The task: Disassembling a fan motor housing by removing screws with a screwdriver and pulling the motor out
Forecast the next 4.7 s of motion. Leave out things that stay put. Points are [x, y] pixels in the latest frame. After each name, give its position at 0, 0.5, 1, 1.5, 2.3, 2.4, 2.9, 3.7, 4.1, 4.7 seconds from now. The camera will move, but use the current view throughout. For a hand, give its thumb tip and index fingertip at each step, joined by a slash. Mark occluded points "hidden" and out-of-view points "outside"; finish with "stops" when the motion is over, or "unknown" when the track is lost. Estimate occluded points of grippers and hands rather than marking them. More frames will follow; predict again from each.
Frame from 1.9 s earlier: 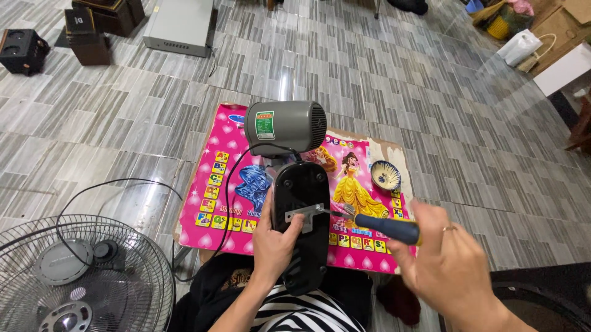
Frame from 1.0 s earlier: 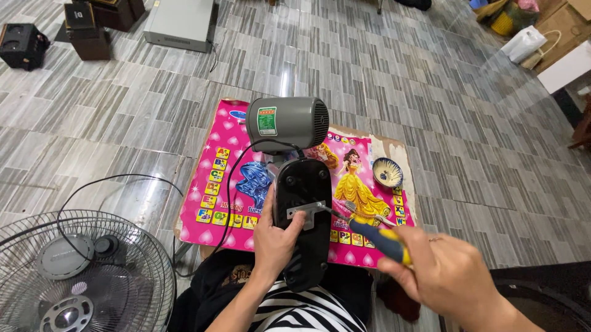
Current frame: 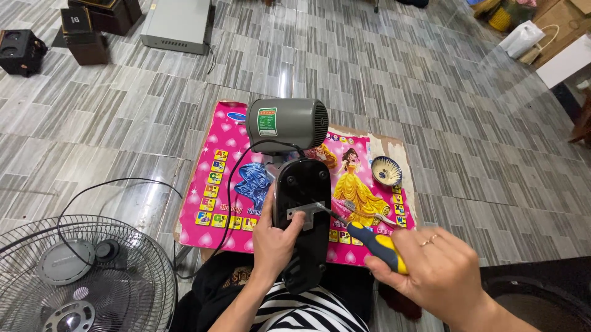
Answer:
gray fan motor with black base: [299, 182] [297, 183] [294, 182] [287, 182] [294, 180] [293, 182] [298, 180] [294, 181] [293, 183] [290, 186]
blue and yellow screwdriver: [368, 238] [362, 233] [366, 247] [365, 253] [375, 244] [379, 244] [364, 249] [420, 185] [420, 191] [349, 225]
left hand: [300, 217]/[274, 184] [294, 218]/[271, 189] [296, 222]/[271, 191] [287, 222]/[265, 191] [294, 221]/[271, 190] [293, 221]/[272, 190] [298, 219]/[277, 188] [292, 221]/[271, 189] stops
right hand: [368, 255]/[395, 241] [359, 268]/[356, 268] [387, 280]/[372, 276] [379, 270]/[382, 285] [367, 271]/[378, 263] [370, 268]/[379, 269] [364, 293]/[356, 289] [388, 164]/[391, 168] [391, 171]/[393, 172] [336, 226]/[337, 218]

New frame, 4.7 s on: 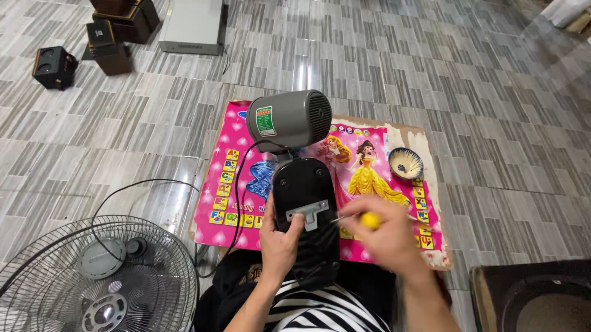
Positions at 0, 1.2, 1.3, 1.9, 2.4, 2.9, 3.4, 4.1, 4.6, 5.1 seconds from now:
blue and yellow screwdriver: [360, 219] [330, 223] [351, 226] [361, 242] [372, 256] hidden hidden [360, 255] [362, 247] [384, 260]
right hand: [346, 221]/[347, 212] [296, 214]/[306, 211] [293, 215]/[301, 212] [298, 211]/[306, 213] [302, 214]/[306, 213] [305, 219]/[305, 215] [303, 219]/[305, 213] [306, 217]/[305, 212] [302, 218]/[305, 210] [477, 282]/[458, 263]

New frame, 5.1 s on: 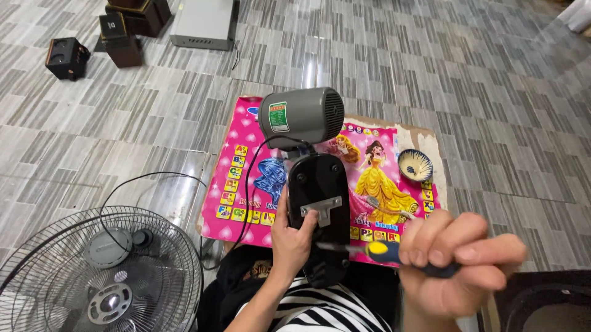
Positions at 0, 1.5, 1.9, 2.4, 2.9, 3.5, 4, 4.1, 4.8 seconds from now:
blue and yellow screwdriver: [392, 253] [334, 253] [335, 257] [337, 246] [335, 246] [332, 247] [352, 239] [348, 241] [342, 233]
right hand: [486, 275]/[467, 257] [351, 325]/[355, 317] [363, 324]/[341, 300] [342, 301]/[339, 280] [333, 280]/[338, 266] [334, 273]/[340, 243] [348, 254]/[375, 221] [350, 257]/[360, 225] [363, 254]/[348, 233]

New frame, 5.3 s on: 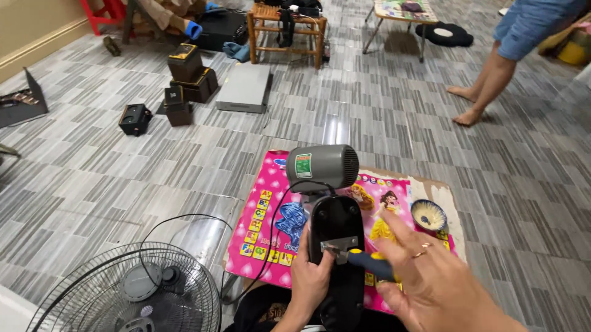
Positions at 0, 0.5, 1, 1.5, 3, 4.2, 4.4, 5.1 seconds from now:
blue and yellow screwdriver: [366, 262] [444, 208] [448, 221] [412, 259] [386, 281] [382, 277] [379, 278] [374, 276]
right hand: [380, 289]/[379, 244] [467, 225]/[474, 212] [469, 264]/[475, 236] [432, 287]/[420, 262] [410, 306]/[398, 279] [408, 300]/[394, 273] [405, 302]/[394, 275] [401, 301]/[386, 274]

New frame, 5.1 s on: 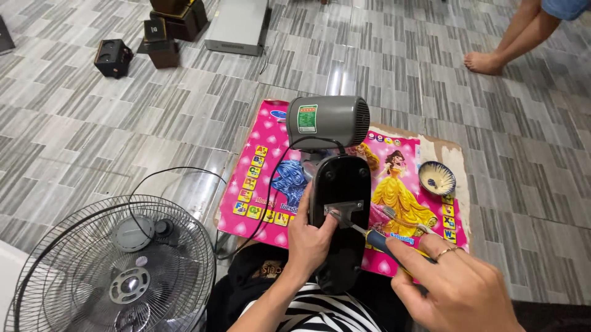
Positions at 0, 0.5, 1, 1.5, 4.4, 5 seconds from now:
right hand: [407, 269]/[394, 241] [402, 260]/[393, 235] [400, 247]/[381, 227] [404, 256]/[401, 229] unknown

